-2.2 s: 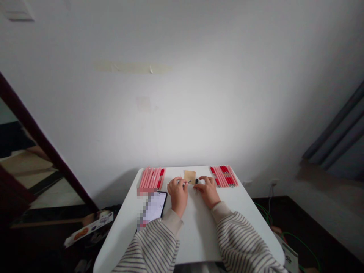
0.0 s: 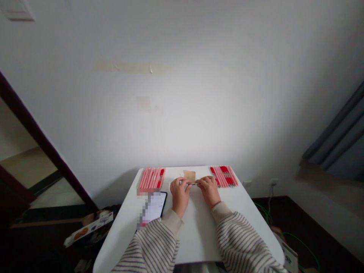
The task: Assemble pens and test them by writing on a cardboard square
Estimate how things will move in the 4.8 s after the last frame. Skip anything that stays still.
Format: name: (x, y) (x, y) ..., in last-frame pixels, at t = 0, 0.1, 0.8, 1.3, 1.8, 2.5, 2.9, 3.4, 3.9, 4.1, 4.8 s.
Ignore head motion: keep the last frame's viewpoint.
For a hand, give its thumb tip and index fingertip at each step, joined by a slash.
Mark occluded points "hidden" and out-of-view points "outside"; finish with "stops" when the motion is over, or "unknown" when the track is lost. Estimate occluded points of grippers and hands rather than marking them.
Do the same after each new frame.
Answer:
thin black ink refill: (191, 184) (191, 183) (191, 183) (189, 183) (186, 182) (182, 181) stops
left hand: (190, 186)/(190, 183) (190, 186)/(190, 183) (190, 185)/(189, 183) (189, 186)/(188, 182) (187, 186)/(187, 182) (184, 186)/(184, 183) (184, 186)/(184, 183) (184, 186)/(184, 183) (184, 187)/(182, 185) stops

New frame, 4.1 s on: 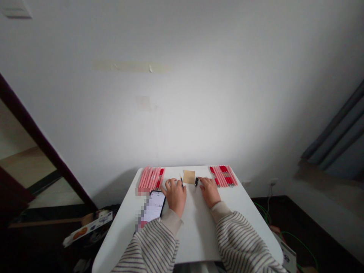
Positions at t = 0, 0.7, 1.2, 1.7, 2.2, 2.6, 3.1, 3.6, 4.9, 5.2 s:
thin black ink refill: (182, 181) (182, 181) (181, 180) (182, 180) (182, 180) (182, 180) (184, 179) (193, 182) stops
left hand: (184, 187)/(182, 185) (183, 187)/(182, 186) (183, 186)/(182, 186) (182, 186)/(181, 187) (181, 186)/(181, 187) (181, 186)/(181, 187) (182, 184)/(183, 186) (190, 186)/(191, 187) (186, 183)/(188, 183) (186, 183)/(187, 182)

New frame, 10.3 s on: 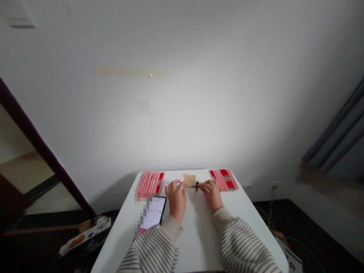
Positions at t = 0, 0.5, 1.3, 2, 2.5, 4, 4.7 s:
black pen grip section: (179, 187) (179, 187) (179, 187) (179, 187) (185, 186) (188, 188) (189, 188)
left hand: (184, 188)/(186, 184) (185, 188)/(187, 187) (177, 189)/(175, 186) (178, 189)/(177, 189) (182, 188)/(183, 186) (186, 188)/(187, 187) (186, 189)/(187, 187)

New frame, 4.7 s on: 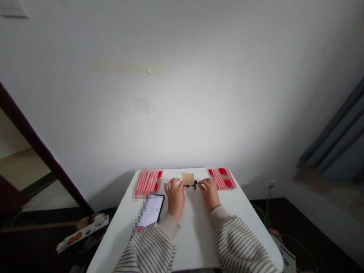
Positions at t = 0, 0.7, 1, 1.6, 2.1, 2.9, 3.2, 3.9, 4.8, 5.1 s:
clear pen barrel with black end: (195, 184) (195, 184) (195, 184) (195, 184) (195, 184) (197, 188) (201, 183) (203, 181) (200, 182) (199, 183)
right hand: (199, 183)/(197, 183) (198, 184)/(196, 184) (199, 183)/(197, 184) (200, 183)/(200, 175) (196, 189)/(192, 186) (197, 188)/(194, 187) (199, 183)/(198, 183) stops

